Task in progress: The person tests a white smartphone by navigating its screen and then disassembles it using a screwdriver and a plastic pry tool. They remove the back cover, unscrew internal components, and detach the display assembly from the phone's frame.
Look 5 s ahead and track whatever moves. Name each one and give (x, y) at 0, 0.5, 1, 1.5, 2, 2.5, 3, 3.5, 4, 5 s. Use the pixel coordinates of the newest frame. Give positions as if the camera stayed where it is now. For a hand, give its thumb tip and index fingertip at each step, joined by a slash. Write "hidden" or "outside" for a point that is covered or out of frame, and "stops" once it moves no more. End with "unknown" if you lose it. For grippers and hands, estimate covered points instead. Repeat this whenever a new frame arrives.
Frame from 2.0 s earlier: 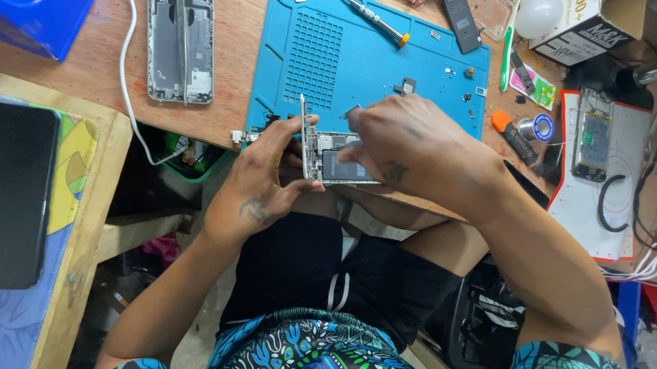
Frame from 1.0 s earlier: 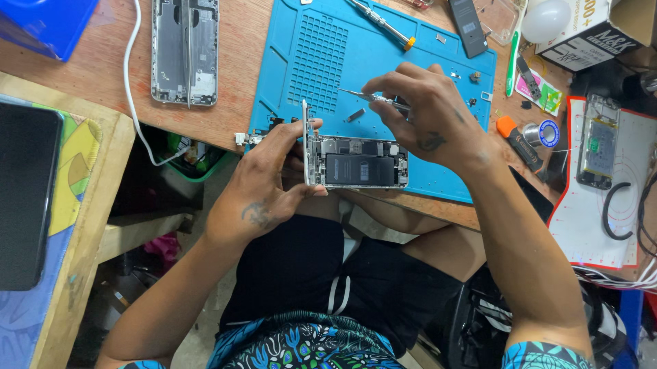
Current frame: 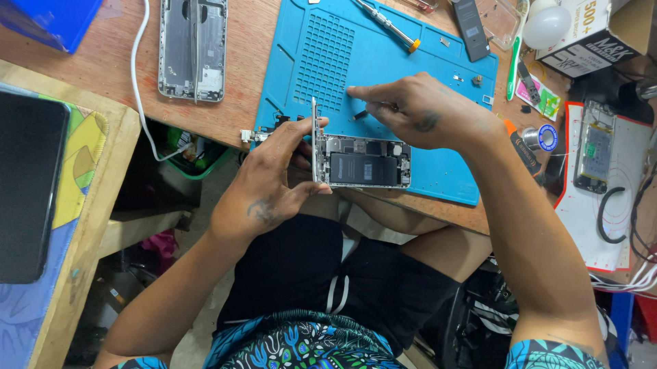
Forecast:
silver precision screwdriver with red cap: (390, 107) (369, 124) (356, 139) (355, 168) (370, 89) (364, 131) (361, 129) (371, 135) (368, 138) (364, 134)
right hand: (372, 108)/(350, 89) (356, 142)/(355, 123) (334, 160)/(337, 137) (343, 157)/(342, 146) (363, 81)/(363, 72) (339, 139)/(340, 135) (337, 131)/(346, 140) (347, 139)/(349, 143) (343, 138)/(361, 157) (342, 139)/(344, 146)

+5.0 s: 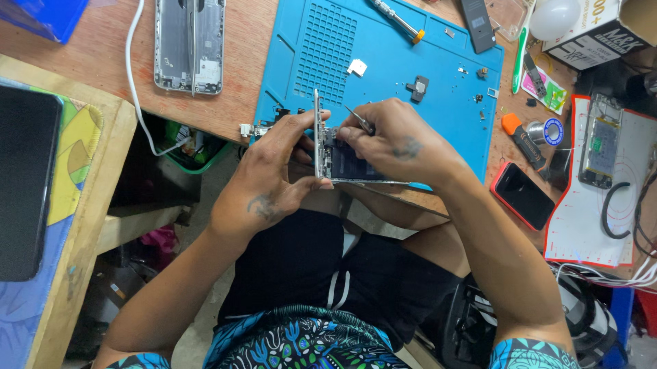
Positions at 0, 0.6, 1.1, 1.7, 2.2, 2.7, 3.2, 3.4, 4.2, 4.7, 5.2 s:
white display assembly with silver backplate: (317, 133) (314, 135) (309, 134) (311, 134) (307, 135) (310, 136) (306, 138) (301, 138) (306, 138) (288, 135) (329, 121)
silver precision screwdriver with red cap: (368, 127) (363, 122) (372, 125) (368, 131) (370, 127) (381, 142) (390, 145) (391, 145) (381, 134) (407, 137) (514, 175)
left hand: (340, 193)/(329, 109) (340, 195)/(330, 110) (343, 195)/(327, 111) (341, 195)/(327, 111) (341, 196)/(323, 112) (342, 197)/(327, 115) (340, 194)/(323, 117) (338, 193)/(321, 121) (341, 196)/(326, 127) (331, 195)/(321, 130) (315, 219)/(340, 182)
right hand: (345, 132)/(346, 139) (344, 128)/(347, 144) (341, 135)/(342, 143) (343, 140)/(338, 136) (344, 132)/(343, 141) (354, 150)/(339, 141) (358, 149)/(343, 134) (361, 150)/(343, 142) (349, 142)/(335, 141) (369, 139)/(360, 126) (441, 156)/(445, 115)

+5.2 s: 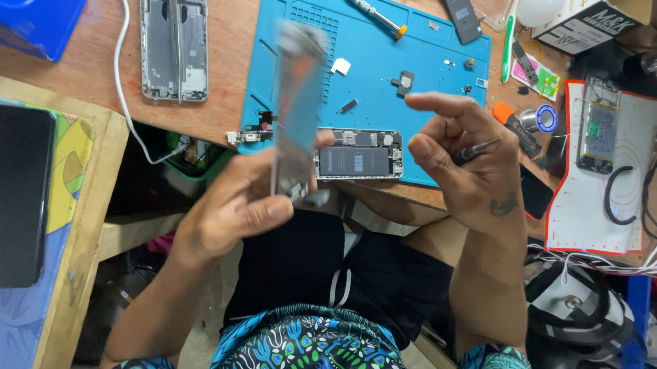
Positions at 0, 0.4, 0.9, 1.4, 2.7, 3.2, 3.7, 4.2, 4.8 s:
white display assembly with silver backplate: (298, 113) (367, 243) (365, 218) (382, 195) (411, 205) (421, 206) (446, 195) (450, 205) (441, 251)
silver precision screwdriver with red cap: (472, 153) (444, 225) (386, 260) (519, 155) (504, 140) stops
left hand: (286, 207)/(317, 173) (320, 250)/(359, 236) (394, 250)/(389, 231) (390, 202)/(395, 202) (412, 199)/(421, 217) (428, 193)/(428, 197) (459, 201)/(456, 193) (459, 208)/(449, 210) (442, 175)/(447, 194)
right hand: (413, 142)/(415, 102) (422, 226)/(422, 225) (408, 256)/(402, 258) (567, 138)/(595, 99) (459, 157)/(438, 129) (452, 184)/(444, 161) (473, 195)/(471, 174) (474, 199)/(472, 187) (478, 212)/(453, 190)

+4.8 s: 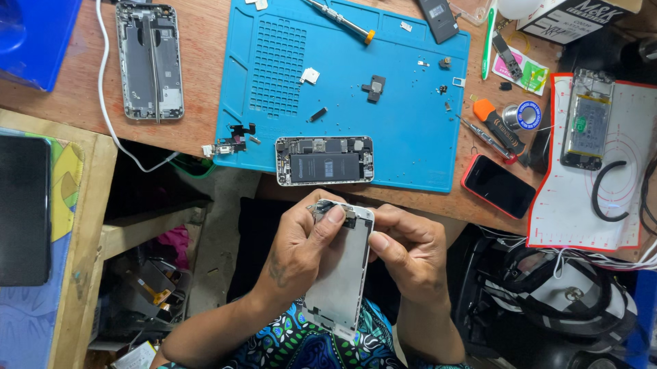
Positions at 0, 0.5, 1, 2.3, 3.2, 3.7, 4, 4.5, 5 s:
white display assembly with silver backplate: (340, 269) (329, 254) (293, 231) (301, 141) (248, 94) (247, 90) (246, 97) (236, 102) (237, 111)
left hand: (338, 208)/(351, 220) (329, 198)/(335, 212) (289, 201)/(304, 187) (290, 105)/(300, 88) (237, 62)/(247, 66) (235, 64)/(245, 62) (234, 68)/(245, 73) (224, 73)/(236, 77) (225, 82)/(237, 86)
right hand: (377, 235)/(361, 215) (365, 223)/(352, 206) (330, 201)/(320, 181) (507, 29)/(514, 6) outside outside outside outside outside

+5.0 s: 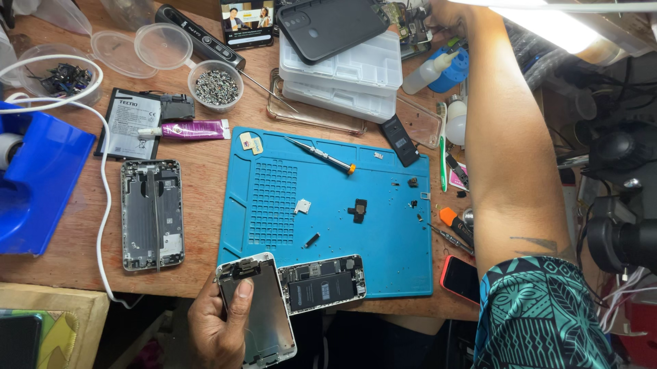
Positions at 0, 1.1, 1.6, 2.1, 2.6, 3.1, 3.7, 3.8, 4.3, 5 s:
white display assembly with silver backplate: (258, 310) (252, 328) (257, 334) (256, 329) (246, 303) (247, 231) (256, 205) (256, 205) (254, 208) (261, 207)
white display assembly with dark gray backplate: hidden hidden hidden hidden (489, 231) (447, 315) (450, 342) (455, 355) outside outside
left hand: (246, 284)/(254, 278) (238, 324)/(248, 316) (245, 347)/(255, 335) (239, 358)/(249, 350) (262, 360)/(254, 329) (277, 287)/(260, 254) (275, 241)/(257, 209) (279, 241)/(260, 210) (287, 263)/(258, 233) (277, 292)/(252, 259)
right hand: (412, 15)/(414, 22) (437, 54)/(438, 60) (447, 66)/(446, 73) (478, 103)/(470, 93) (541, 248)/(561, 211) (494, 314)/(500, 281) (461, 294)/(446, 285) (460, 306)/(445, 296) (456, 331)/(437, 319) (394, 337)/(384, 322)

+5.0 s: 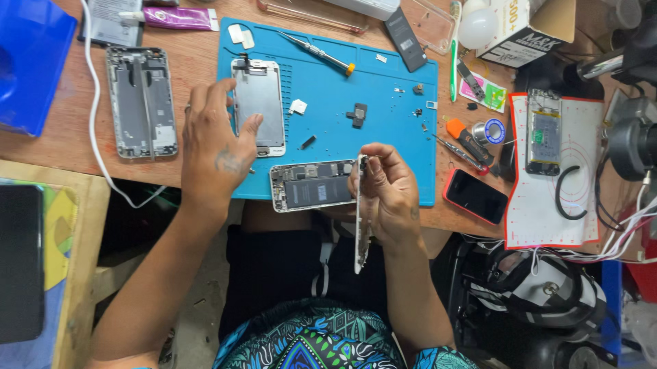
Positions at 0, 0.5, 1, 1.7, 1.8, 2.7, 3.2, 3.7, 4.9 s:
white display assembly with dark gray backplate: (362, 213) (315, 187) (439, 161) (399, 140) (376, 141) (357, 139) (334, 136) (314, 140) (314, 161)
left hand: (260, 118)/(234, 81) (311, 214)/(312, 205) (443, 186)/(434, 190) (401, 183)/(398, 167) (378, 185)/(375, 167) (366, 184)/(359, 172) (349, 181)/(341, 168) (328, 184)/(322, 170) (300, 180)/(304, 175)
right hand: (373, 160)/(364, 150) (335, 142)/(338, 131) (449, 186)/(446, 166) (408, 166)/(410, 149) (389, 168)/(390, 151) (644, 253)/outside (644, 252)/outside (599, 249)/(652, 247) (345, 194)/(340, 165)

